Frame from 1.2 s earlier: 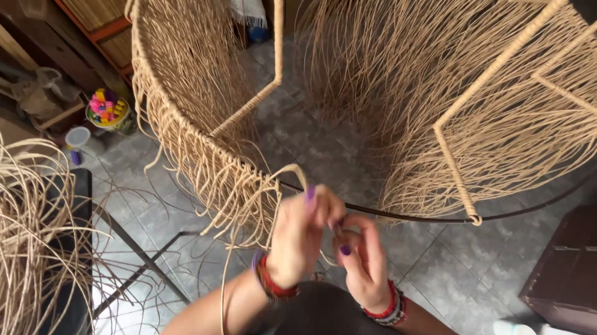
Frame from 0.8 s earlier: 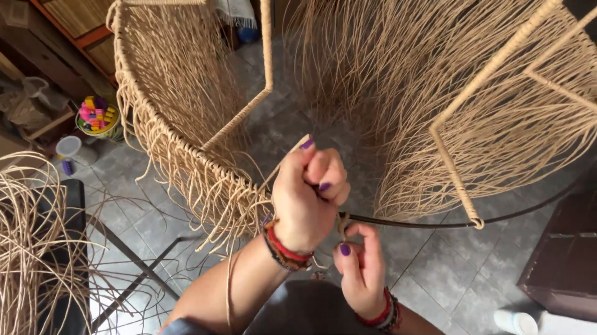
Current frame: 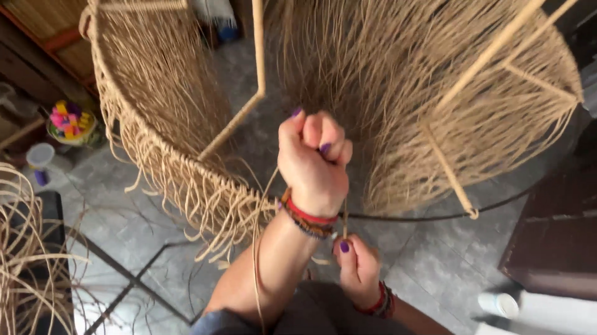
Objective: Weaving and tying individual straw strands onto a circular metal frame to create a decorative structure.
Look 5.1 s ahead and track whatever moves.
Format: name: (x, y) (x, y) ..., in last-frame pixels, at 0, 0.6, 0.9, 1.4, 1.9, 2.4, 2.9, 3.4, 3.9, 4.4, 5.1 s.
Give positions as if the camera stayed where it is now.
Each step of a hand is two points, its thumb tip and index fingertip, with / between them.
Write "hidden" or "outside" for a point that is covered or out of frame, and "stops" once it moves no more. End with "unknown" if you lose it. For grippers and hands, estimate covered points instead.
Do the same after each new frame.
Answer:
tan straw strand: (345, 221) (333, 226) (323, 230) (260, 206) (254, 200) hidden hidden hidden hidden hidden hidden
left hand: (301, 121)/(306, 154) (302, 262)/(304, 291) (291, 244)/(285, 272) (264, 243)/(262, 246) (240, 274)/(253, 241) outside outside outside outside outside outside
right hand: (346, 247)/(340, 264) (331, 271)/(334, 269) (348, 217)/(348, 213) (351, 211)/(351, 206) (313, 220)/(321, 196) outside outside outside outside outside outside/(3, 318)

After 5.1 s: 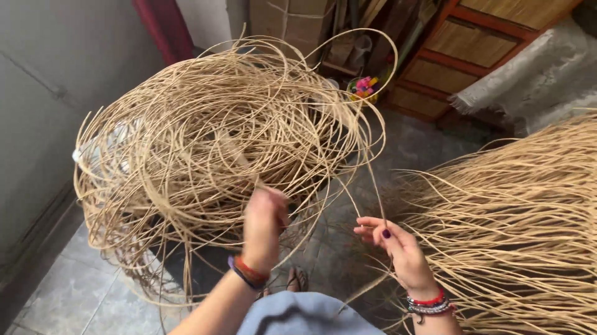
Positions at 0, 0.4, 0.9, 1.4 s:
tan straw strand: (379, 200) (349, 205) (358, 254) (448, 296)
left hand: (275, 201)/(286, 212) (354, 249)/(368, 230) (381, 273)/(394, 283) outside
right hand: (380, 231)/(374, 246) (368, 234)/(361, 244) (389, 298)/(379, 290) outside

